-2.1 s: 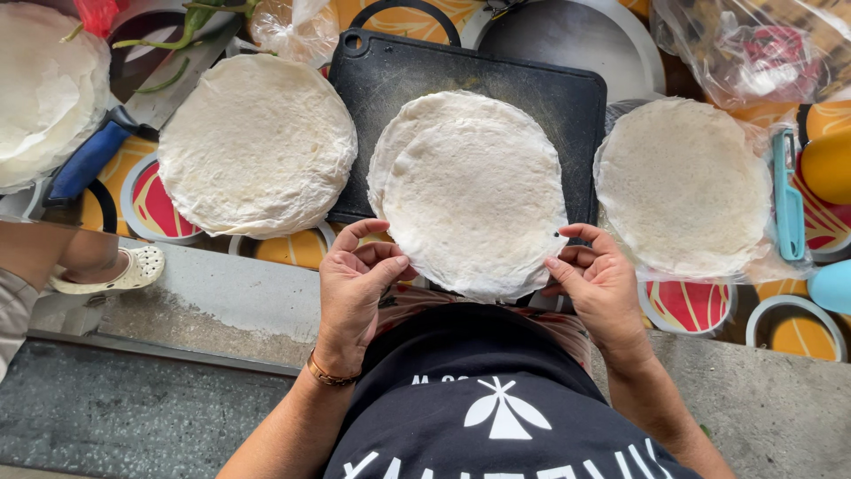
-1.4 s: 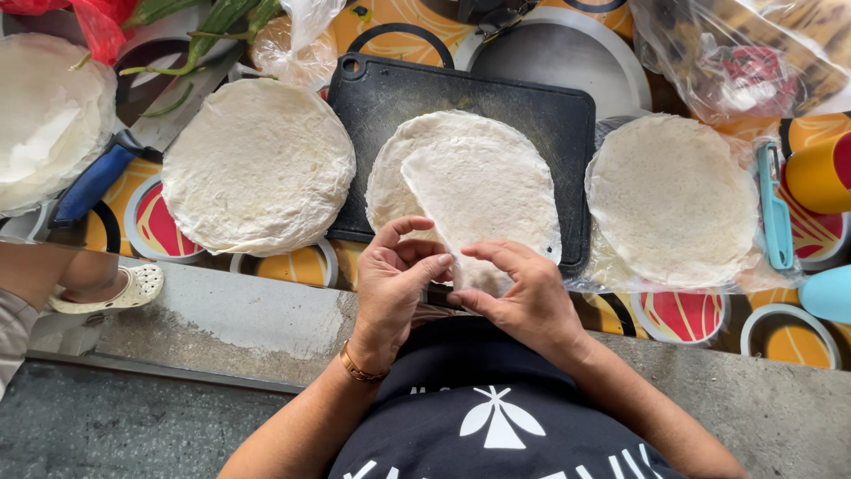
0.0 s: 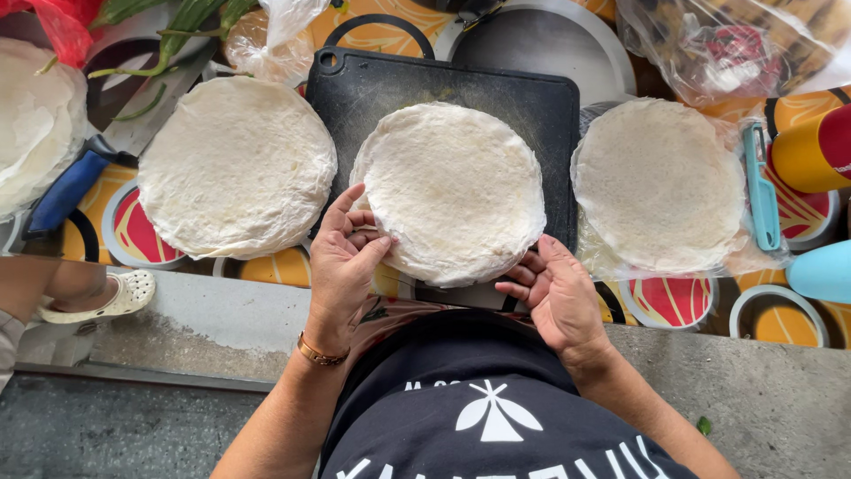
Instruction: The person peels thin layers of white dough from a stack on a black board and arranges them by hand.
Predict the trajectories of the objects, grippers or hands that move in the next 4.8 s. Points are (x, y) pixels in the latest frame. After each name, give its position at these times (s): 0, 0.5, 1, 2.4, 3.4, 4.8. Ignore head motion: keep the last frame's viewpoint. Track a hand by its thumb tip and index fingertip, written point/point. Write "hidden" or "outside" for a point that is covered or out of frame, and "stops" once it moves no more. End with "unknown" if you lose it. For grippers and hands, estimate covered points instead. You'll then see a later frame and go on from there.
thin round white dough sheet: (452, 194) (452, 194) (450, 191) (470, 211) (477, 209) (480, 211)
left hand: (387, 239)/(363, 187) (385, 236)/(365, 191) (386, 237)/(357, 191) (434, 276)/(447, 266) (437, 256)/(442, 247) (436, 244)/(439, 240)
right hand: (540, 243)/(522, 239) (527, 250)/(524, 246) (526, 255)/(527, 240) (442, 270)/(444, 247) (441, 266)/(451, 230) (467, 224)/(462, 214)

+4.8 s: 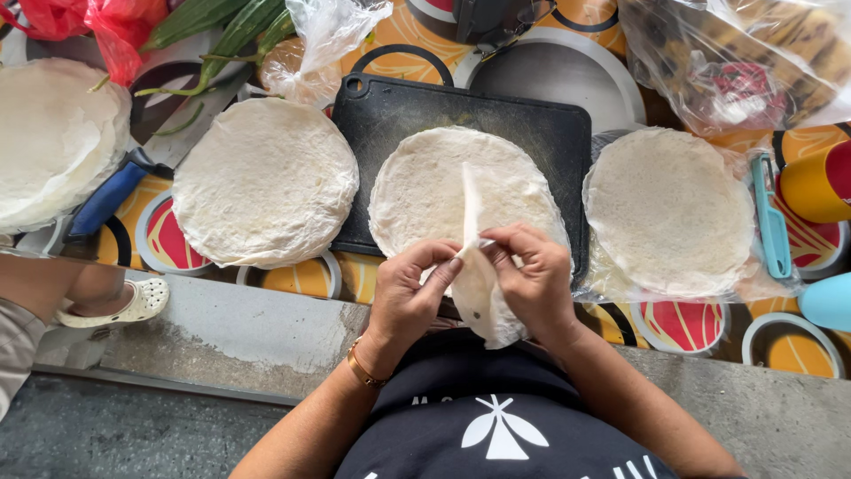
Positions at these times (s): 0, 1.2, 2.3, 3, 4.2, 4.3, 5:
thin round white dough sheet: (501, 233) (506, 231) (506, 245) (507, 249) (515, 271) (520, 265) (541, 228)
thin round white dough sheet: hidden hidden hidden hidden (480, 293) (474, 271) (469, 231)
left hand: (457, 263)/(461, 259) (473, 257)/(477, 251) (464, 248)/(466, 250) (468, 232)/(467, 227) (481, 251)/(480, 255) (458, 239)/(465, 246) (454, 210)/(459, 214)
right hand: (488, 245)/(483, 235) (484, 245)/(483, 233) (490, 234)/(491, 228) (482, 234)/(487, 219) (501, 223)/(506, 225) (523, 207)/(520, 212) (571, 181)/(562, 198)

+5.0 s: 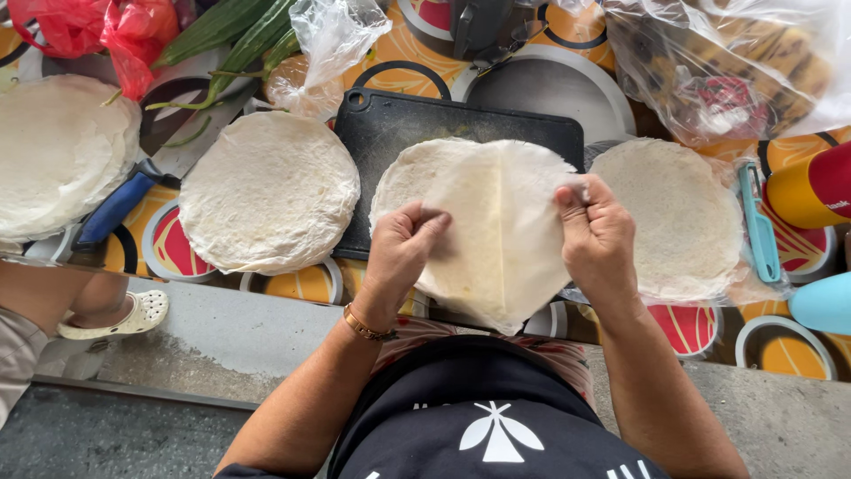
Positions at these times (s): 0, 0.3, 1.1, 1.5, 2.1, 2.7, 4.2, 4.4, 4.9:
thin round white dough sheet: (532, 233) (537, 218) (670, 193) (662, 203) (690, 213) (675, 215) (637, 216) stops
thin round white dough sheet: (463, 237) (463, 243) (465, 236) (464, 216) (466, 220) (466, 220) (445, 214) stops
left hand: (447, 216)/(453, 220) (427, 202)/(436, 218) (380, 211)/(394, 209) (516, 224)/(477, 134) (666, 176)/(632, 169) (598, 224)/(600, 234) (380, 265)/(380, 253) (378, 243)/(359, 214) (374, 212)/(369, 222)
right hand: (560, 187)/(552, 203) (574, 178)/(571, 190) (790, 163)/(773, 168) (696, 150)/(712, 146) (740, 218)/(744, 196) (696, 288)/(683, 272) (450, 298)/(456, 282) (442, 296)/(453, 274) (439, 292)/(447, 275)

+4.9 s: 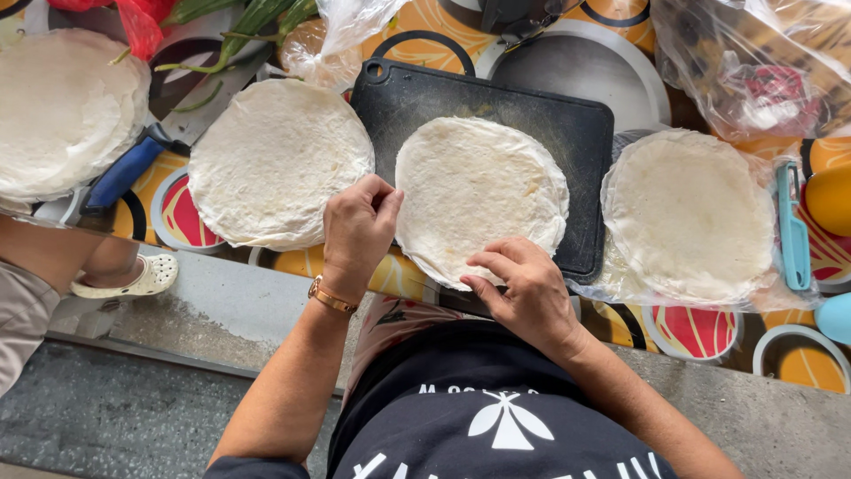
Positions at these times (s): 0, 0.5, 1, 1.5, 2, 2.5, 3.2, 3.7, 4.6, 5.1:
thin round white dough sheet: (480, 201) (480, 201) (480, 201) (480, 201) (480, 201) (480, 201) (489, 185) (479, 201) (475, 218) (476, 233)
left hand: (398, 190)/(393, 200) (408, 207)/(404, 179) (400, 196)/(401, 181) (381, 221)/(381, 205) (385, 227)/(383, 211) (386, 229)/(386, 213) (433, 256)/(441, 246) (437, 259)/(446, 258) (380, 232)/(401, 242) (394, 244)/(404, 236)
right hand: (464, 279)/(472, 261) (456, 266)/(465, 260) (442, 276)/(455, 246) (432, 260)/(442, 252) (434, 260)/(441, 252) (436, 258)/(445, 256) (473, 244)/(473, 239) (487, 260)/(486, 249) (507, 294)/(509, 286) (513, 311)/(514, 299)

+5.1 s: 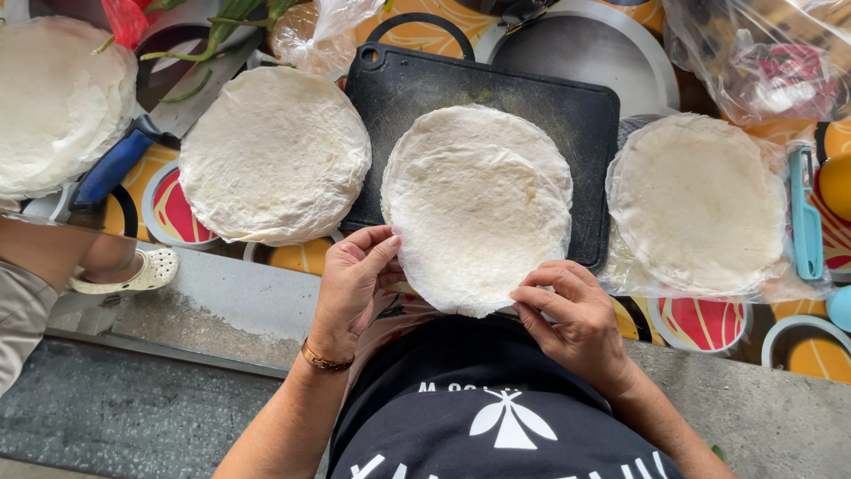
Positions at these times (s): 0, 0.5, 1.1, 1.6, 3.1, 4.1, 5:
thin round white dough sheet: (476, 226) (477, 226) (513, 185) (505, 203) (505, 238) stops
left hand: (394, 239)/(403, 230) (405, 241)/(406, 232) (526, 254)/(531, 244) (495, 296)/(507, 282) (441, 282)/(439, 246) (475, 221)/(486, 220) (498, 250)/(504, 238)
right hand: (516, 305)/(516, 293) (510, 316)/(512, 303) (608, 241)/(555, 244) (573, 257)/(559, 249) (577, 259)/(570, 230) (542, 296)/(525, 267) (520, 275)/(527, 253)

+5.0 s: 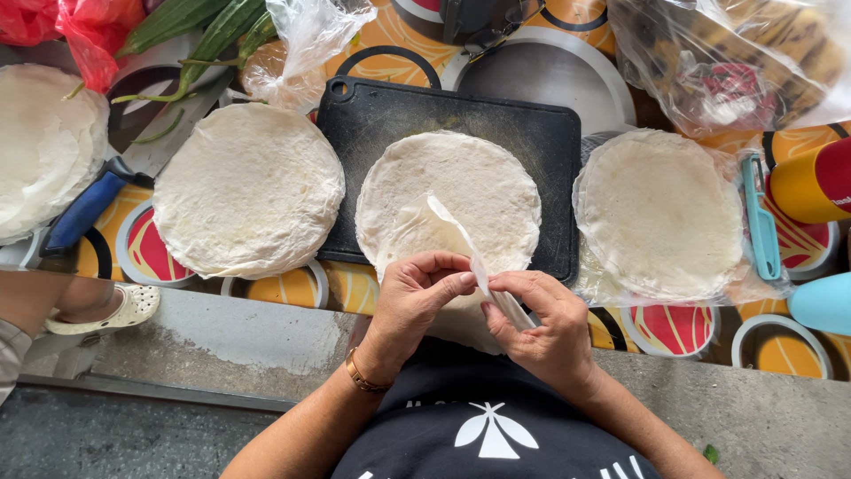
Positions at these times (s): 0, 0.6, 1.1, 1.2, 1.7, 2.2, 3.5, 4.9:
thin round white dough sheet: (468, 273) (449, 267) (456, 268) (456, 271) (456, 269) (458, 273) (485, 255) (495, 277)
left hand: (467, 280)/(473, 267) (488, 293)/(481, 271) (490, 286)/(484, 261) (490, 285)/(486, 262) (490, 283)/(489, 264) (486, 285)/(482, 282) (525, 369)/(532, 296) (541, 342)/(527, 299)
right hand: (489, 304)/(494, 283) (489, 290)/(490, 273) (515, 275)/(498, 270) (516, 275)/(499, 270) (513, 277)/(497, 271) (503, 278)/(493, 279) (571, 277)/(563, 267) (581, 247)/(571, 241)

